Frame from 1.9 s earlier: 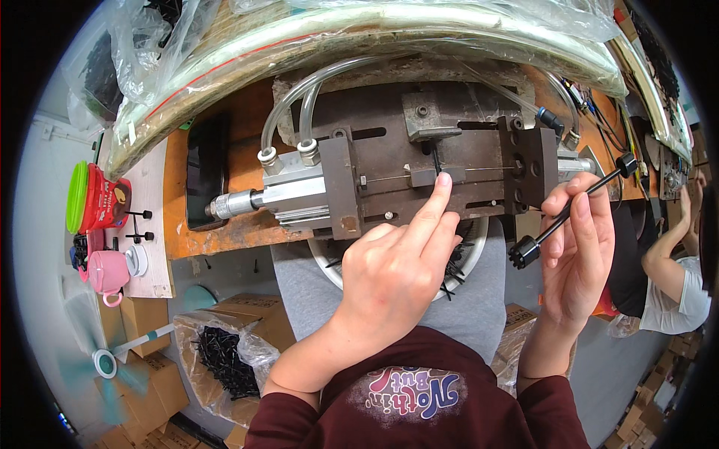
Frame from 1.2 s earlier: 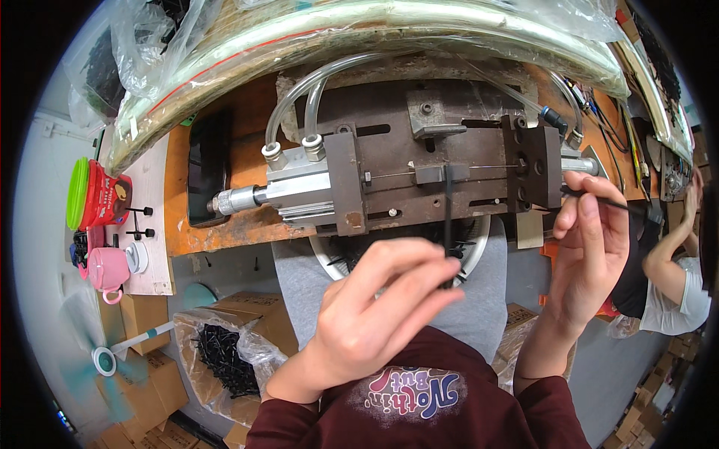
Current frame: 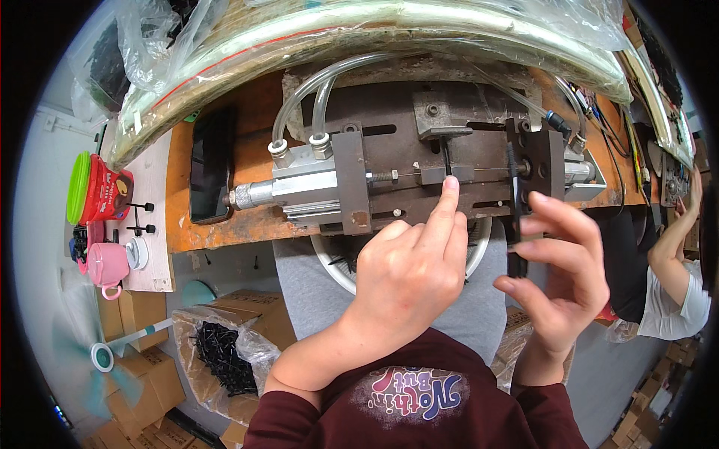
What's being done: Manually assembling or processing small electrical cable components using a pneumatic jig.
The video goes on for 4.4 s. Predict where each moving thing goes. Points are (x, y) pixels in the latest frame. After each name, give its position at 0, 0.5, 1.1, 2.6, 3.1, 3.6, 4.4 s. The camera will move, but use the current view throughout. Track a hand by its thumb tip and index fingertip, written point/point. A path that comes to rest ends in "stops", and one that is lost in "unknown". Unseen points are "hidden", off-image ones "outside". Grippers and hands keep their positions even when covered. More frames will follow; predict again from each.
black plastic stem with cap: (516, 208) (451, 179) (452, 164) hidden hidden hidden hidden
left hand: (452, 240)/(451, 217) (435, 321)/(435, 304) outside outside outside outside/(408, 435) (382, 290)/(395, 284)
right hand: (489, 282)/(522, 244) (459, 245)/(461, 228) (457, 236)/(463, 225) (410, 301)/(402, 290) (413, 305)/(412, 295) (410, 331)/(414, 285) (414, 299)/(413, 285)

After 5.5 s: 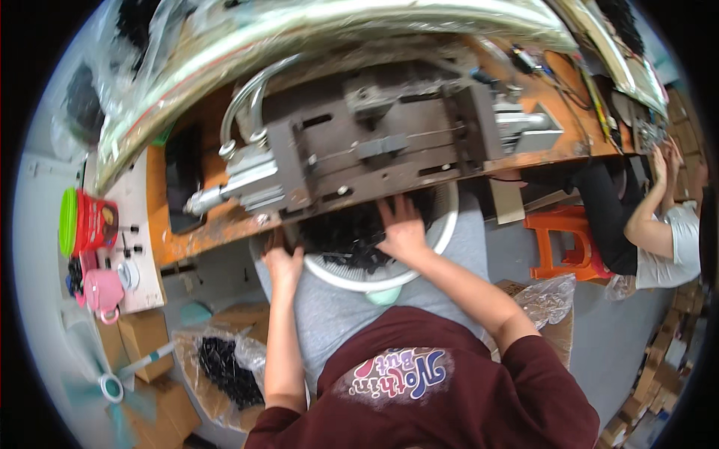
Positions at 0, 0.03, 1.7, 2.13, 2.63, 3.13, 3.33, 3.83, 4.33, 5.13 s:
black plastic stem with cap: hidden hidden hidden outside (355, 26) (346, 160) (342, 184) (370, 182) (374, 148) (387, 133)
left hand: (299, 244)/(279, 221) (294, 245)/(275, 220) (233, 21)/(247, 17) (272, 22)/(279, 5) (375, 104)/(373, 42) (367, 251)/(364, 214) (364, 269)/(360, 235) (383, 254)/(384, 224) (397, 221)/(393, 196) (402, 203)/(400, 184)
right hand: (380, 239)/(380, 191) (376, 236)/(377, 190) outside outside (382, 51)/(366, 18) outside outside outside outside outside

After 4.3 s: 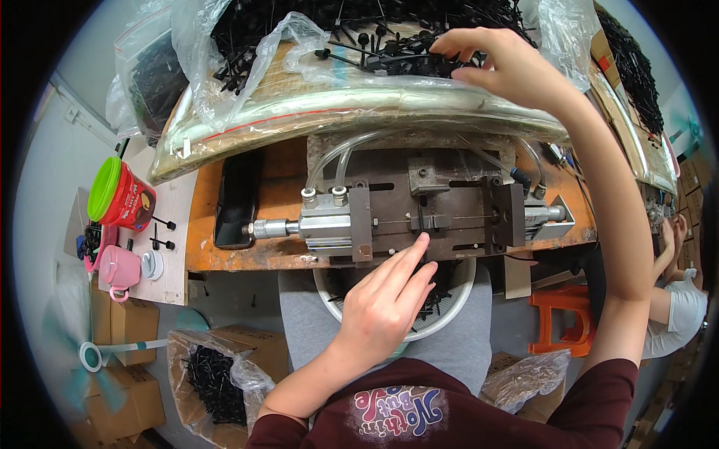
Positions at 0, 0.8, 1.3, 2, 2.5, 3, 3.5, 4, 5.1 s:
black plastic stem with cap: (422, 224) (434, 213) hidden hidden hidden hidden hidden hidden hidden
black plastic stem with cap: hidden (431, 68) (434, 82) (517, 95) (437, 219) (433, 222) hidden hidden hidden
black plastic stem with cap: hidden hidden hidden hidden (405, 106) (406, 209) (434, 215) (433, 213) hidden
bunch of black plastic stems: hidden hidden hidden hidden hidden hidden (441, 62) (487, 26) (505, 223)
left hand: (428, 288)/(432, 268) (435, 274)/(437, 259) (449, 205)/(449, 160) (380, 82)/(368, 76) (392, 162)/(388, 132) (404, 274)/(417, 238) (434, 280)/(438, 262) (436, 274)/(438, 258) (431, 297)/(430, 263)
right hand: (459, 72)/(439, 44) (459, 78)/(446, 58) (451, 92)/(457, 74) (542, 120)/(526, 101) (441, 278)/(440, 260) (453, 267)/(449, 231) (461, 65)/(443, 53) (480, 26)/(496, 24) (512, 209)/(502, 201)

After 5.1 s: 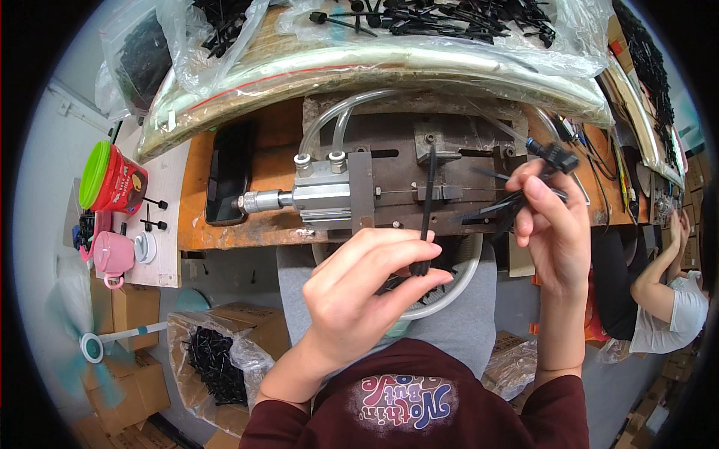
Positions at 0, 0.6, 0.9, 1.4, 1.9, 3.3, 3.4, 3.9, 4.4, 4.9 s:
bunch of black plastic stems: (519, 196) (531, 242) (515, 236) (507, 232) (524, 253) hidden hidden hidden hidden hidden
black plastic stem with cap: (427, 211) (439, 189) (441, 201) hidden hidden hidden hidden hidden hidden hidden
black plastic stem with cap: hidden hidden hidden (441, 220) (439, 189) (440, 207) (440, 207) hidden hidden hidden
black plastic stem with cap: hidden hidden hidden hidden hidden (486, 250) (482, 247) (442, 189) (441, 194) hidden
black plastic stem with cap: hidden hidden hidden hidden hidden (544, 253) (539, 249) (544, 247) (479, 221) (440, 187)
left hand: (437, 276)/(436, 239) (438, 253)/(443, 230) (466, 285)/(468, 250) (444, 285)/(451, 248) (440, 255)/(442, 230) (476, 305)/(476, 262) (470, 301)/(471, 260) (441, 256)/(445, 233) (438, 264)/(442, 241) (434, 335)/(432, 312)
right hand: (528, 182)/(515, 172) (511, 239)/(518, 218) (506, 247)/(500, 223) (500, 238)/(499, 217) (506, 244)/(518, 234) (474, 288)/(484, 273) (471, 286)/(480, 270) (510, 275)/(544, 237) (473, 270)/(478, 251) (455, 255)/(451, 235)

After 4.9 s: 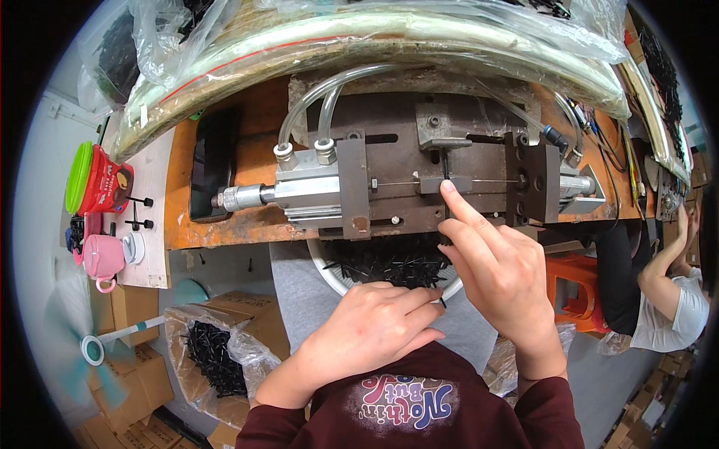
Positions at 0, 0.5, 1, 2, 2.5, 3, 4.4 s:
black plastic stem with cap: (446, 176) (449, 205) hidden hidden hidden hidden hidden
bunch of black plastic stems: hidden hidden outside outside outside (506, 215) (493, 240)
left hand: (437, 338)/(434, 313) (434, 338)/(430, 317) (432, 343)/(432, 325) (438, 384)/(449, 318) (451, 375)/(465, 306) (424, 263)/(423, 197) (480, 322)/(480, 278)
right hand: (462, 252)/(458, 231) (491, 24)/(491, 8) (429, 0)/outside outside outside (527, 204)/(504, 181) (492, 259)/(499, 235)

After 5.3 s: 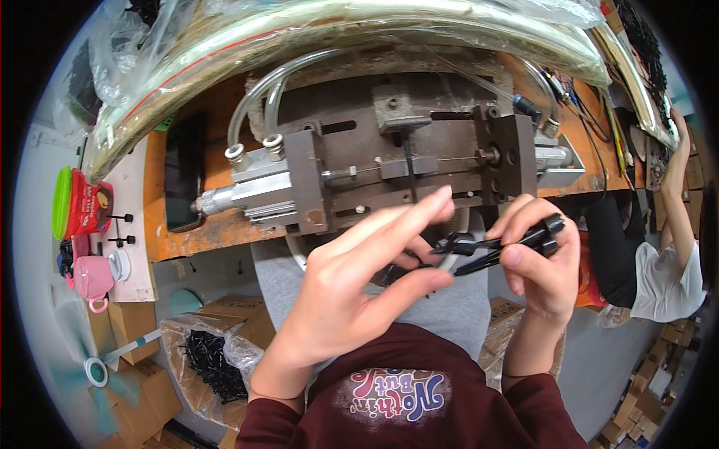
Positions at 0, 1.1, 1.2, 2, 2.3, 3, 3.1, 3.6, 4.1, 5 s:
bunch of black plastic stems: (500, 247) (522, 239) (515, 238) (521, 212) (528, 208) (496, 220) (422, 231) hidden hidden hidden
black plastic stem with cap: hidden hidden hidden (409, 192) (416, 173) (412, 178) (412, 178) hidden hidden hidden
black plastic stem with cap: hidden hidden hidden hidden hidden hidden hidden (494, 190) (514, 198) (416, 166)
left hand: (446, 278)/(449, 199) (434, 249)/(428, 219) (440, 257)/(433, 223) (425, 266)/(424, 226) (416, 244)/(426, 212) (449, 274)/(442, 199) (397, 224)/(450, 195) (423, 269)/(434, 228) (386, 250)/(396, 235) (397, 335)/(394, 311)
right hand: (501, 253)/(509, 237) (510, 234)/(521, 219) (501, 241)/(509, 219) (513, 219)/(525, 186) (526, 223)/(531, 190) (484, 237)/(492, 211) (444, 252)/(440, 223) (481, 228)/(514, 208) (518, 231)/(519, 186) (433, 237)/(431, 220)

